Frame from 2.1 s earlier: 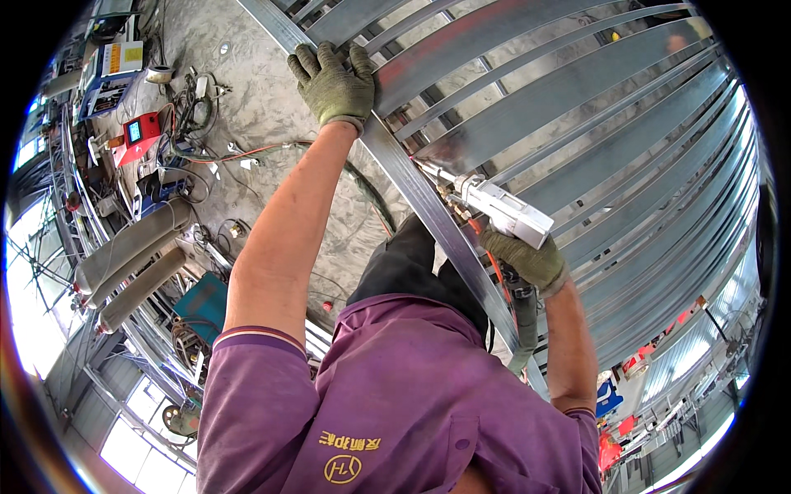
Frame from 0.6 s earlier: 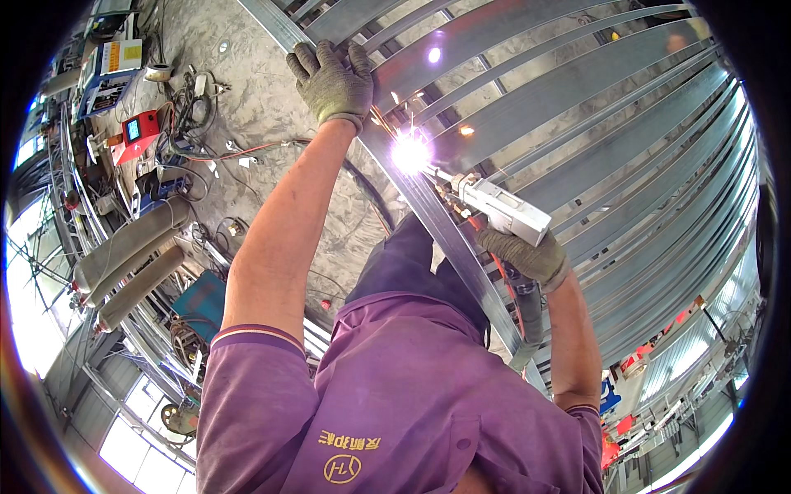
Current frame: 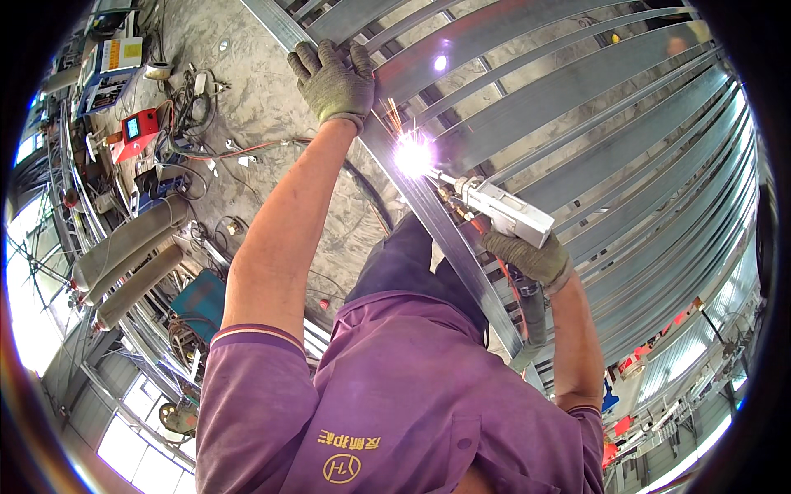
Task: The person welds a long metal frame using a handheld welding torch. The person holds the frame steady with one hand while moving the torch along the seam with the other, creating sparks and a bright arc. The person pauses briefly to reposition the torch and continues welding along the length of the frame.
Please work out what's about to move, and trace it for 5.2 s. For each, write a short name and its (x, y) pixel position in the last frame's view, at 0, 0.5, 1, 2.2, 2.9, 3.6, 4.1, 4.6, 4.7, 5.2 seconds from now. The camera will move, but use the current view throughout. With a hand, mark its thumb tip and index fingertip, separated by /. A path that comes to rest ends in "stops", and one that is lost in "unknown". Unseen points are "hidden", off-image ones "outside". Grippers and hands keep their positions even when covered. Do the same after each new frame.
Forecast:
silver handheld laser welding torch: (504, 210) (507, 212) (509, 213) (513, 218) (516, 222) (519, 226) (521, 230) (523, 243) (518, 250) (534, 290)
left hand: (361, 48)/(327, 41) (361, 49)/(327, 41) (361, 48)/(329, 41) (359, 48)/(325, 40) (361, 47)/(326, 40) (361, 47)/(326, 40) (362, 47)/(324, 39) (362, 47)/(328, 40) (362, 48)/(327, 39) (324, 142)/(315, 137)
right hand: (483, 243)/(485, 204) (487, 246)/(489, 208) (488, 249)/(489, 211) (493, 254)/(495, 217) (495, 257)/(496, 223) (499, 262)/(503, 228) (501, 265)/(502, 230) (499, 274)/(501, 238) (495, 283)/(501, 250) (505, 319)/(516, 298)

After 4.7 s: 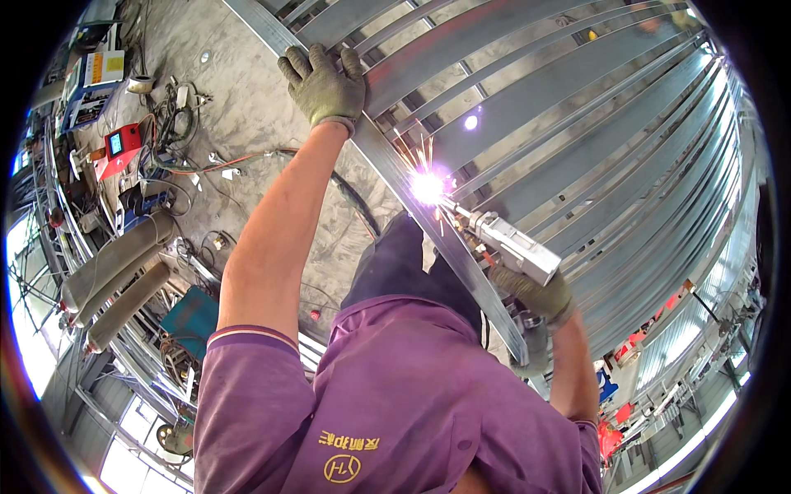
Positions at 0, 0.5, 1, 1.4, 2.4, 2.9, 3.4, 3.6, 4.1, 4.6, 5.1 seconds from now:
silver handheld laser welding torch: (514, 245) (532, 282) (511, 350) (498, 318) (500, 177) (487, 177) (483, 181) (483, 182) (488, 182) (490, 189) (499, 195)
left hand: (351, 53)/(316, 44) (312, 150)/(303, 145) (314, 314)/(303, 311) (269, 105)/(247, 101) (291, 3)/(246, 15) stops
right hand: (494, 278)/(497, 246) (506, 313)/(514, 292) (487, 355)/(496, 347) (467, 331)/(473, 326) (482, 213)/(482, 183) (474, 213)/(471, 190) (472, 216)/(469, 191) (471, 216)/(469, 192) (473, 215)/(470, 194) (477, 222)/(474, 200) (481, 227)/(481, 207)

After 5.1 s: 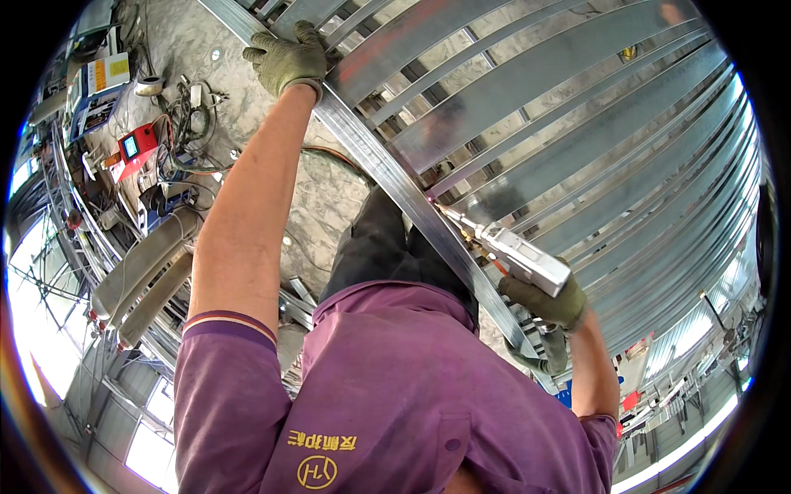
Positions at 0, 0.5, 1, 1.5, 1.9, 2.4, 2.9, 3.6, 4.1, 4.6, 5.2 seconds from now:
silver handheld laser welding torch: (524, 257) (503, 194) (486, 193) (487, 196) (486, 198) (488, 200) (491, 203) (493, 208) (493, 211) (496, 214) (498, 219)
right hand: (504, 290)/(506, 263) (478, 234)/(479, 200) (465, 231)/(468, 198) (465, 232)/(466, 196) (467, 235)/(468, 200) (469, 238)/(471, 204) (470, 241)/(471, 204) (474, 242)/(476, 208) (476, 247)/(477, 212) (479, 250)/(479, 218) (480, 255)/(482, 221)

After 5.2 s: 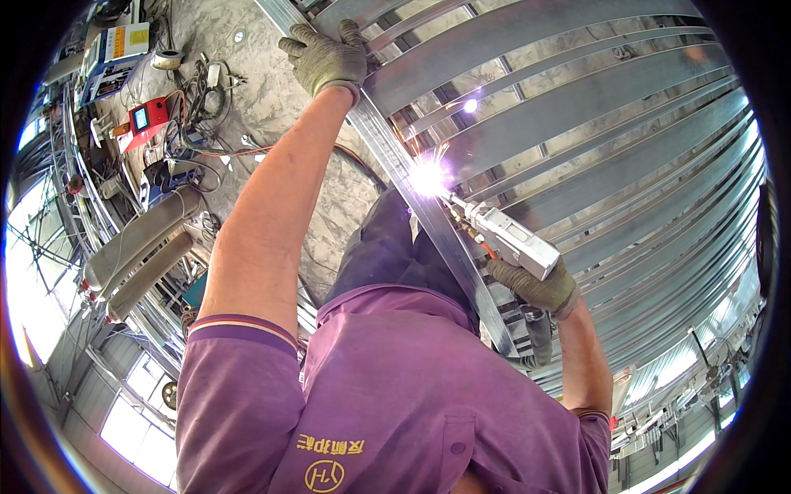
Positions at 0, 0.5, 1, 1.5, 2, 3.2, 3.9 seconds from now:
silver handheld laser welding torch: (512, 240) (514, 243) (516, 246) (517, 251) (516, 255) (490, 185) (492, 190)
right hand: (492, 273)/(495, 239) (494, 274)/(497, 243) (495, 278)/(498, 244) (497, 281)/(499, 249) (497, 286)/(499, 262) (467, 221)/(471, 188) (469, 226)/(473, 195)

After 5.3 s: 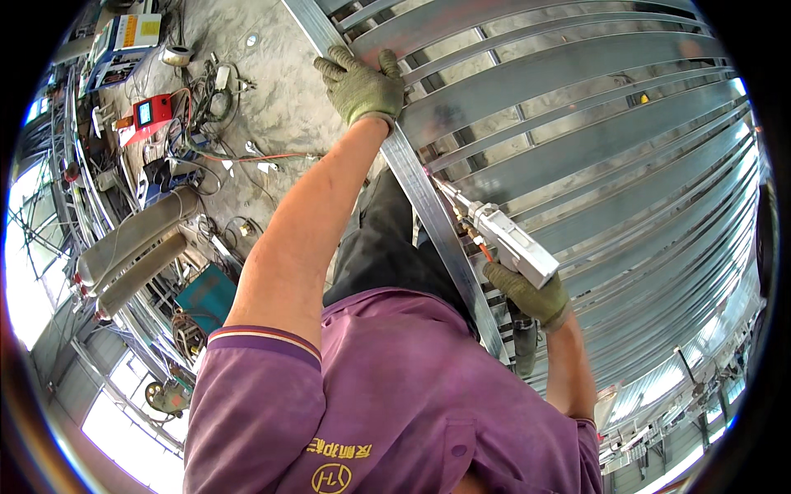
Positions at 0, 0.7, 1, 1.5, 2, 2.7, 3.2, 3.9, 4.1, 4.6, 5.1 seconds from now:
silver handheld laser welding torch: (513, 242) (497, 178) (490, 180) (486, 182) (487, 185) (489, 188) (491, 190) (492, 193) (492, 195) (494, 198) (496, 202)
left hand: (388, 55)/(330, 49) (307, 13)/(273, 26) outside/(284, 15) stops
right hand: (487, 273)/(493, 244) (470, 210)/(475, 185) (464, 213)/(470, 181) (463, 217)/(468, 185) (465, 219)/(471, 184) (468, 221)/(470, 187) (469, 222)/(473, 189) (470, 226)/(473, 198) (471, 228)/(475, 200) (473, 231)/(477, 202) (475, 233)/(478, 206)

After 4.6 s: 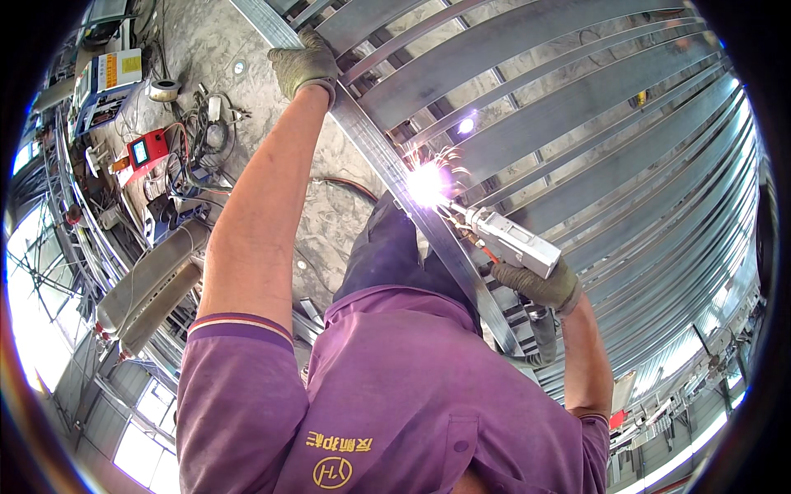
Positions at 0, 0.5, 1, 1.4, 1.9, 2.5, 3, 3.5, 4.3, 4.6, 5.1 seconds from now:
silver handheld laser welding torch: (513, 241) (514, 244) (515, 246) (517, 249) (519, 251) (539, 267) (505, 195) (497, 200) (496, 205) (497, 206) (501, 210)
right hand: (495, 276)/(497, 243) (497, 277)/(498, 246) (498, 281)/(499, 248) (500, 283)/(502, 249) (500, 284)/(502, 252) (513, 296)/(515, 280) (477, 233)/(478, 201) (474, 237)/(474, 201) (475, 241)/(475, 204) (477, 244)/(479, 208) (479, 247)/(481, 208)

